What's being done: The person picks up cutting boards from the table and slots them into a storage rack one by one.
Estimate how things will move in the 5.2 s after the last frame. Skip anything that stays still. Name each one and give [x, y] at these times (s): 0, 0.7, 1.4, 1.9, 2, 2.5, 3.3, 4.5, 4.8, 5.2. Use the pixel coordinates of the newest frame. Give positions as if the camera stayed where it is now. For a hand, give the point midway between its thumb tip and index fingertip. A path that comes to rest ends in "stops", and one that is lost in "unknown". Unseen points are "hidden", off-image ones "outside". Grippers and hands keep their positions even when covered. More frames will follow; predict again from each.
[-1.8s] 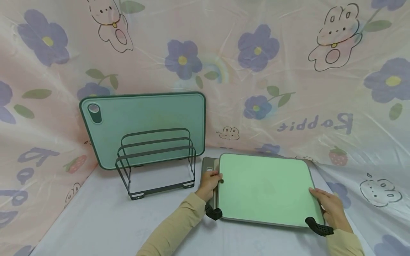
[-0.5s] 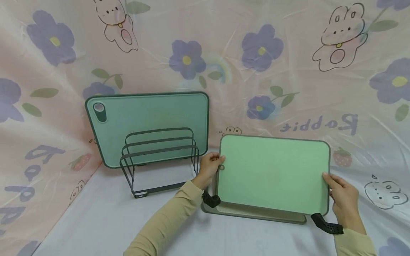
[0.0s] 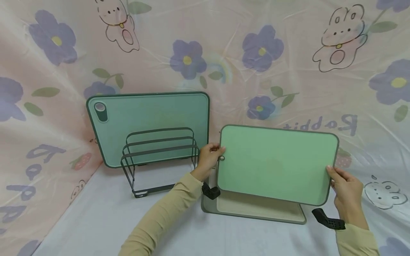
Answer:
light green cutting board: [277, 164] [279, 149] [271, 136] [263, 131] [260, 129] [251, 126] [230, 123] [188, 122] [181, 123] [173, 125]
left hand: [226, 148] [226, 131] [217, 122] [209, 117] [207, 116] [199, 114] [180, 113] [137, 115] [129, 117] [120, 120]
right hand: [332, 167] [337, 153] [329, 141] [318, 135] [315, 134] [304, 129] [281, 123] [241, 118] [234, 119] [225, 120]

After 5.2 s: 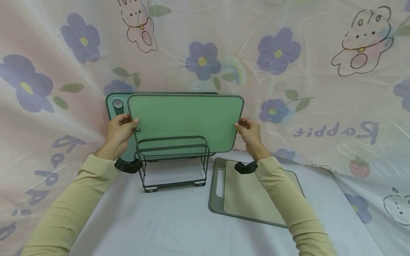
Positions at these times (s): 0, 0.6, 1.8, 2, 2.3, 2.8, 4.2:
light green cutting board: [186, 124] [171, 131] [167, 139] stops
left hand: [136, 117] [122, 122] [119, 131] [118, 132] [118, 132] [119, 131] [125, 125]
right hand: [237, 122] [224, 126] [216, 135] [216, 135] [216, 135] [216, 136] [238, 131]

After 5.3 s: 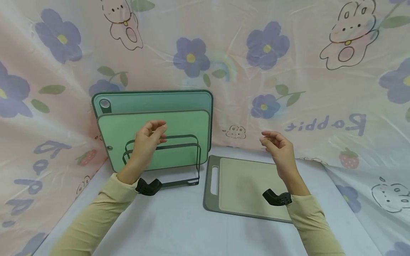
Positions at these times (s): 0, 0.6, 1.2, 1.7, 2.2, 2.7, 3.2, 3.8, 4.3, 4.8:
left hand: [166, 124] [195, 133] [217, 139] [231, 149] [230, 156] [226, 164] [222, 167] [219, 168] [218, 172] [217, 174]
right hand: [264, 136] [279, 144] [293, 150] [298, 157] [302, 163] [300, 169] [301, 177] [300, 184] [299, 186] [297, 186]

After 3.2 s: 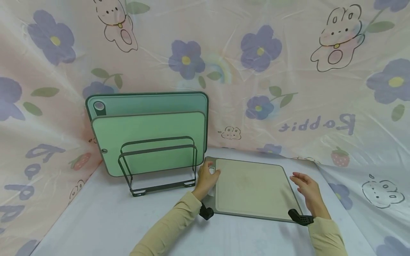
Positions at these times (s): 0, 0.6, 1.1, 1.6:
left hand: [218, 167] [215, 169] [215, 172] [213, 175]
right hand: [295, 176] [294, 183] [293, 185] [291, 185]

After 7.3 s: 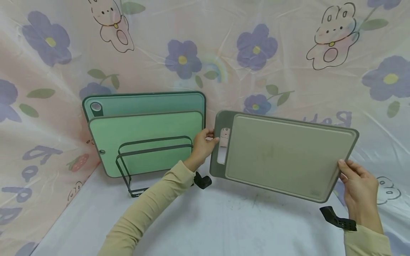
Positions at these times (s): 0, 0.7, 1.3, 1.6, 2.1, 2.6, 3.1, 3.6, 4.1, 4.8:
beige cutting board with gray handle: [281, 155] [278, 146] [265, 139] [256, 138] [242, 137] [227, 133] [211, 134] [194, 136] [179, 138] [160, 142]
left hand: [220, 136] [216, 129] [203, 125] [197, 126] [185, 128] [170, 128] [153, 130] [135, 133] [120, 137] [99, 142]
right hand: [344, 162] [341, 151] [326, 141] [315, 141] [299, 136] [283, 130] [268, 127] [252, 128] [239, 128] [221, 132]

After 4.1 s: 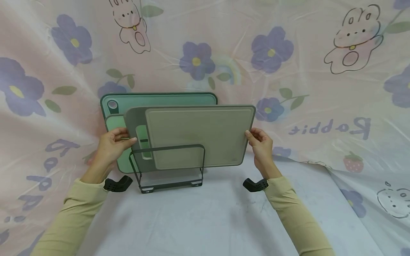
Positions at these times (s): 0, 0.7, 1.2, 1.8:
beige cutting board with gray handle: [190, 138] [172, 141] [162, 148] [161, 150]
left hand: [135, 134] [114, 138] [105, 147] [104, 149]
right hand: [250, 131] [232, 134] [221, 140] [220, 142]

